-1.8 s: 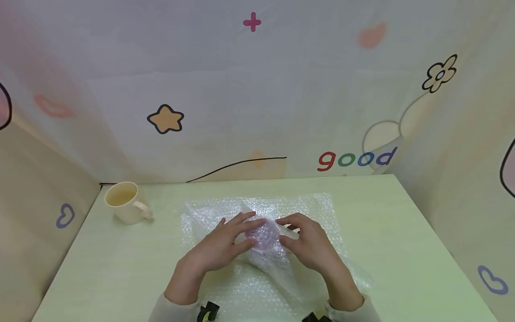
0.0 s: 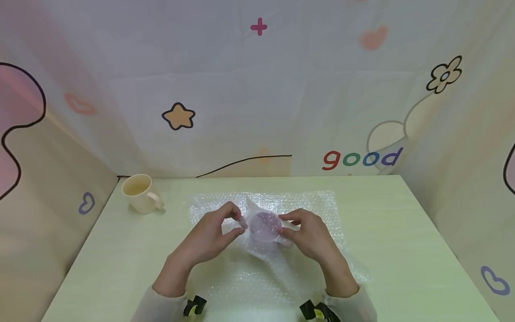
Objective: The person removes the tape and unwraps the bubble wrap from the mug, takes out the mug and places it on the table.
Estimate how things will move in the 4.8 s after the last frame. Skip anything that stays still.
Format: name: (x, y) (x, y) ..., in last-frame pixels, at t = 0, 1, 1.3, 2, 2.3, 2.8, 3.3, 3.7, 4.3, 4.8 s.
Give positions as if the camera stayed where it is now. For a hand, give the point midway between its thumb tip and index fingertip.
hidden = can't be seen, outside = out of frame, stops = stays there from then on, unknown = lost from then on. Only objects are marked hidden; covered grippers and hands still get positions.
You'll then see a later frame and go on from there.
clear bubble wrap sheet: (267, 244) (265, 257) stops
left hand: (247, 223) (224, 271) (221, 284) (226, 304) (227, 301) (225, 299) (227, 297) (233, 291) (247, 260) (265, 233)

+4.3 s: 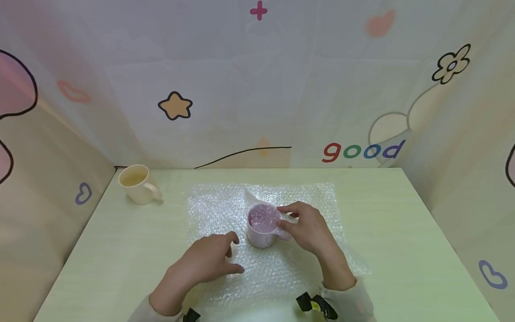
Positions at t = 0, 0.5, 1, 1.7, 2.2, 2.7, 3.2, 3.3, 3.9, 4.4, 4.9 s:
left hand: (245, 253) (263, 226) (265, 222) stops
right hand: (279, 213) (279, 213) (279, 213) (275, 215) (275, 218) (276, 215) (282, 204) (286, 202) (303, 195) (313, 196) (318, 197)

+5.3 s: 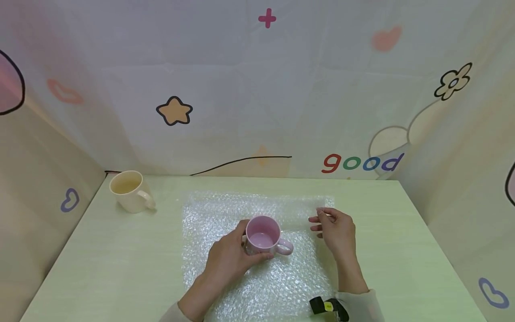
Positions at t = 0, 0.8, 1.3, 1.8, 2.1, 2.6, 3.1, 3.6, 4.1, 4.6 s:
right hand: (316, 206) (312, 211) (311, 211) (306, 212) (304, 214) (304, 214) stops

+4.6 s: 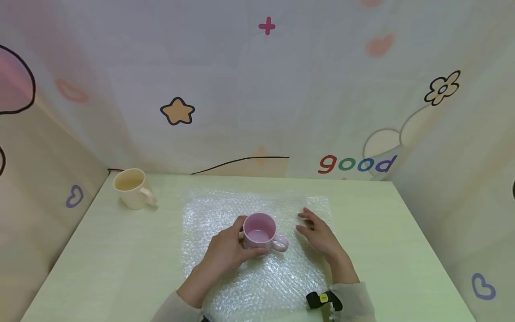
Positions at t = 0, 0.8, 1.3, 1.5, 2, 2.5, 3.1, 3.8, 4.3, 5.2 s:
pink mug: (259, 233) (259, 237) (259, 237) (259, 238) (259, 237) (259, 237) (259, 236) (263, 231) (267, 231) (282, 229)
left hand: (263, 231) (261, 231) (258, 233) (258, 234) (258, 229) (261, 230) (262, 229) (266, 225) (269, 224) (284, 224)
right hand: (298, 215) (302, 220) (302, 224) (297, 227) (276, 240) (275, 242) (276, 242) (279, 238) (283, 236) (298, 234)

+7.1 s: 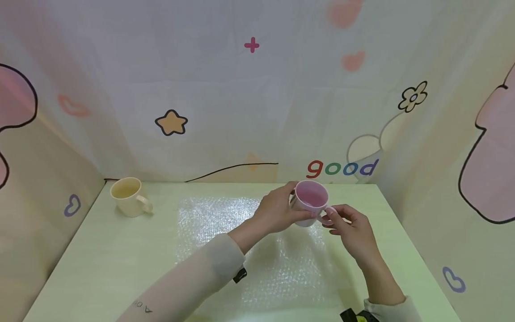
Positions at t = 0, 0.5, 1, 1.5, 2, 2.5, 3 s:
pink mug: (310, 202) (323, 198) (333, 196) (339, 197) (346, 197) (348, 199) hidden
left hand: (308, 198) (322, 193) (331, 190) (334, 193) (333, 197) (339, 198) unknown
right hand: (324, 207) (339, 200) (348, 196) (354, 198) (359, 198) (361, 201) unknown

